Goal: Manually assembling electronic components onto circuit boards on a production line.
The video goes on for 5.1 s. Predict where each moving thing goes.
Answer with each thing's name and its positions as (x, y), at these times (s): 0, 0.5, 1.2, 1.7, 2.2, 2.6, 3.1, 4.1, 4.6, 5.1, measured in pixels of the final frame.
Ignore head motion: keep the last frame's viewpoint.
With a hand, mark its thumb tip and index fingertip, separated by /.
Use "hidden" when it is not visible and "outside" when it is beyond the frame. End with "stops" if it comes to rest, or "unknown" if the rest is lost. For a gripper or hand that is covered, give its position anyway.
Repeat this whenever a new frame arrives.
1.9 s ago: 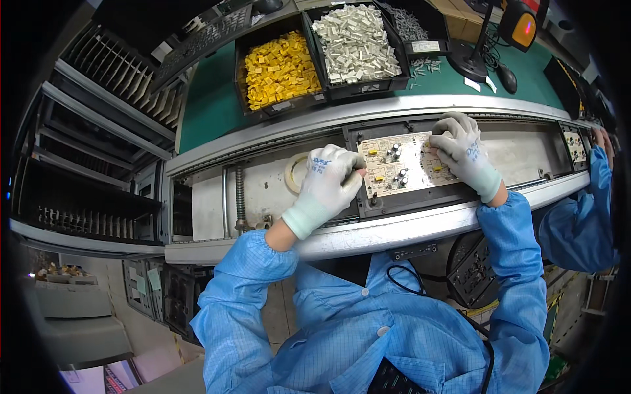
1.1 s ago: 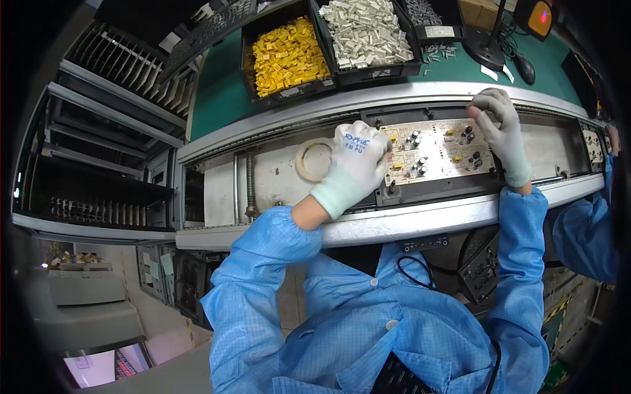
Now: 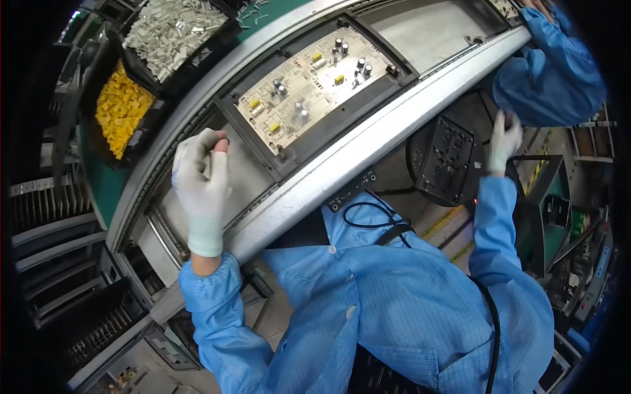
black carrier tray: (449, 160) (447, 159) (523, 174) (348, 131) (205, 182) (206, 180) (205, 181) (190, 194) stops
beige circuit board: hidden hidden hidden hidden hidden hidden hidden (271, 29) outside outside
left hand: (223, 145)/(221, 137) (224, 149)/(227, 141) (244, 144)/(242, 136) (209, 169)/(228, 144) (154, 215)/(154, 206) (142, 217)/(135, 213) unknown
right hand: (498, 114)/(507, 116) (453, 193)/(444, 200) (565, 164)/(561, 159) (485, 44)/(466, 27) (223, 122)/(219, 107) (241, 93)/(236, 84) (229, 96)/(220, 85) (320, 11)/(301, 11) outside outside

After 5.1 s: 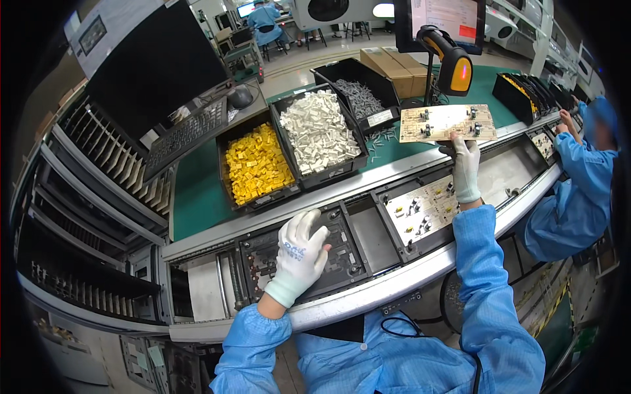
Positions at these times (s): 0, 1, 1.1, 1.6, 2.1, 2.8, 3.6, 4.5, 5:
black carrier tray: (304, 256) (304, 256) (304, 256) (304, 256) (304, 256) (304, 256) (325, 251) stops
beige circuit board: (447, 123) (468, 127) (480, 133) (482, 138) (343, 227) (319, 248) (325, 249) stops
left hand: (324, 249)/(325, 233) (324, 249)/(325, 233) (324, 249)/(324, 234) (323, 250)/(322, 235) (268, 231)/(261, 223) (295, 276)/(291, 267) (273, 252)/(263, 234) (283, 290)/(279, 275) (284, 286)/(282, 277)
right hand: (454, 130)/(450, 133) (482, 140)/(475, 134) (489, 145)/(484, 140) (491, 150)/(488, 146) (384, 220)/(370, 226) (343, 267)/(319, 270) (375, 211)/(373, 203) (391, 243)/(382, 233) (379, 157)/(379, 152)

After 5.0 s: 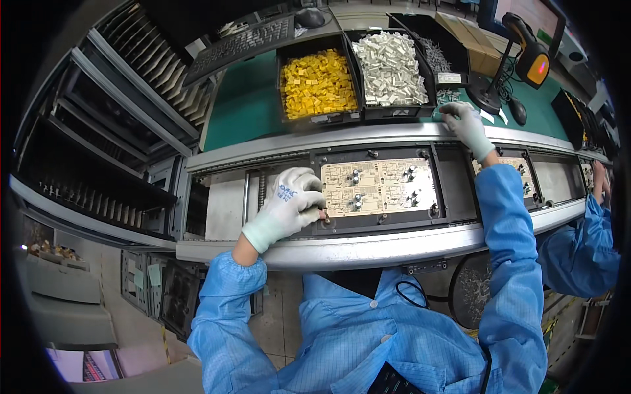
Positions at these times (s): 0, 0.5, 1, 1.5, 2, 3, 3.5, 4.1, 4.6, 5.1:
black carrier tray: (378, 188) (352, 191) (354, 189) stops
beige circuit board: (378, 187) (352, 190) (356, 188) stops
left hand: (320, 217)/(321, 206) (291, 216)/(291, 208) (310, 192)/(309, 178) (337, 145)/(335, 136) (332, 112)/(328, 104) (347, 90)/(336, 86) (354, 153)/(352, 149) (351, 159)/(359, 152) (366, 170)/(375, 160) (383, 166)/(395, 153)
right hand: (443, 114)/(443, 111) (441, 107)/(444, 105) (448, 117)/(449, 121) (448, 123)/(451, 123) (450, 127)/(454, 124) (390, 170)/(387, 164) (393, 176)/(388, 171) (403, 167)/(396, 159) (440, 104)/(440, 98) (453, 105)/(453, 101)

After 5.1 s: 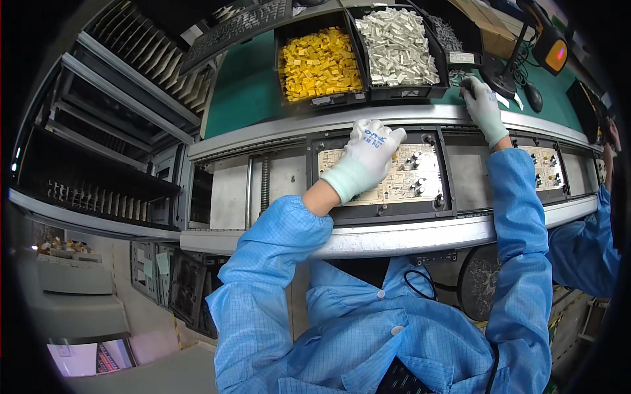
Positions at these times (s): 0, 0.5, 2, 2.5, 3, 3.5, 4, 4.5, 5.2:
yellow box capacitor: hidden hidden hidden hidden hidden hidden (414, 187) (433, 174) (443, 180)
left hand: (388, 152)/(401, 138) (396, 154)/(417, 137) (344, 85)/(345, 80) (344, 79)/(338, 78) (390, 151)/(392, 148) (405, 195)/(408, 184) (409, 189)/(411, 179) (425, 173)/(429, 169) (436, 177)/(441, 176)
right hand: (465, 87)/(465, 83) (467, 97)/(463, 96) (473, 116)/(468, 108) (441, 177)/(437, 172) (440, 189)/(437, 185) (445, 189)/(441, 184) (450, 191)/(445, 183) (456, 98)/(463, 92) (470, 99)/(478, 103)

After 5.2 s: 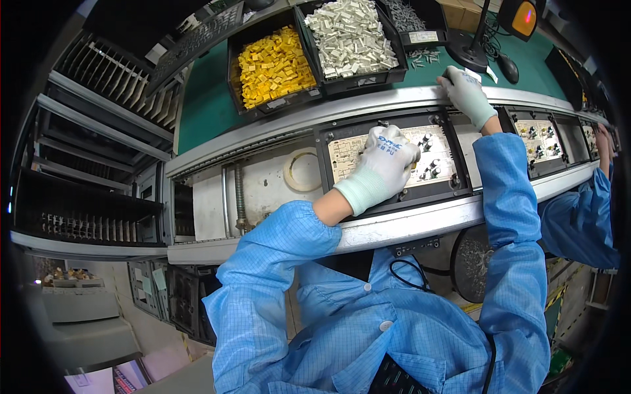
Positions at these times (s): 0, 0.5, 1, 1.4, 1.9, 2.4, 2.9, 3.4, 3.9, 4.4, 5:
black carrier tray: (392, 161) (392, 161) (402, 159) (407, 158) (412, 155) (412, 155) (422, 154) (432, 153) stops
beige circuit board: (392, 161) (392, 161) (402, 159) (407, 158) (412, 155) (412, 155) (422, 154) (432, 153) stops
yellow box capacitor: hidden hidden hidden hidden hidden hidden hidden hidden (330, 139) (352, 140) (393, 141)
left hand: (407, 164)/(413, 162) (412, 163)/(414, 162) (403, 164)/(407, 154) (334, 147)/(333, 142) (288, 87)/(285, 81) (287, 78)/(287, 73) (295, 75)/(289, 71) (345, 129)/(346, 126) (344, 132)/(348, 126) (362, 136)/(362, 132) (386, 139)/(393, 132)
right hand: (440, 78)/(449, 81) (439, 82)/(444, 83) (441, 86)/(441, 86) (443, 89)/(445, 86) (452, 86)/(448, 80) (403, 145)/(399, 142) (394, 149)/(394, 143) (402, 147)/(394, 142) (406, 148)/(400, 143) (408, 151)/(402, 144) (429, 112)/(424, 104)

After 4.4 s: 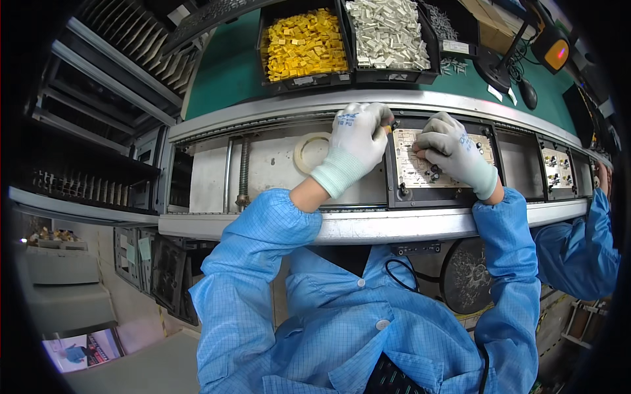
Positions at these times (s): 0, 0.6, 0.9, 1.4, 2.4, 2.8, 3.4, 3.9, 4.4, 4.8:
black carrier tray: (445, 160) (445, 160) (445, 160) (453, 160) (392, 159) stops
beige circuit board: (445, 160) (445, 160) (445, 160) (453, 160) (392, 159) stops
yellow box capacitor: (387, 129) (424, 139) (431, 142) (339, 145) stops
left hand: (385, 130)/(386, 126) (406, 138)/(415, 132) (410, 144)/(416, 140) (404, 174)/(411, 160) (305, 127)/(300, 120) (310, 110)/(304, 104) (306, 66)/(307, 61) (317, 74)/(317, 66) (350, 137)/(350, 131) (351, 140)/(353, 131)
right hand: (427, 153)/(423, 145) (454, 119)/(450, 110) (453, 120)/(450, 111) (459, 84)/(457, 77) (461, 92)/(460, 88) (461, 100)/(461, 97) (462, 101)/(459, 96) (383, 162)/(382, 155) (382, 177)/(381, 170) (387, 179)/(388, 172)

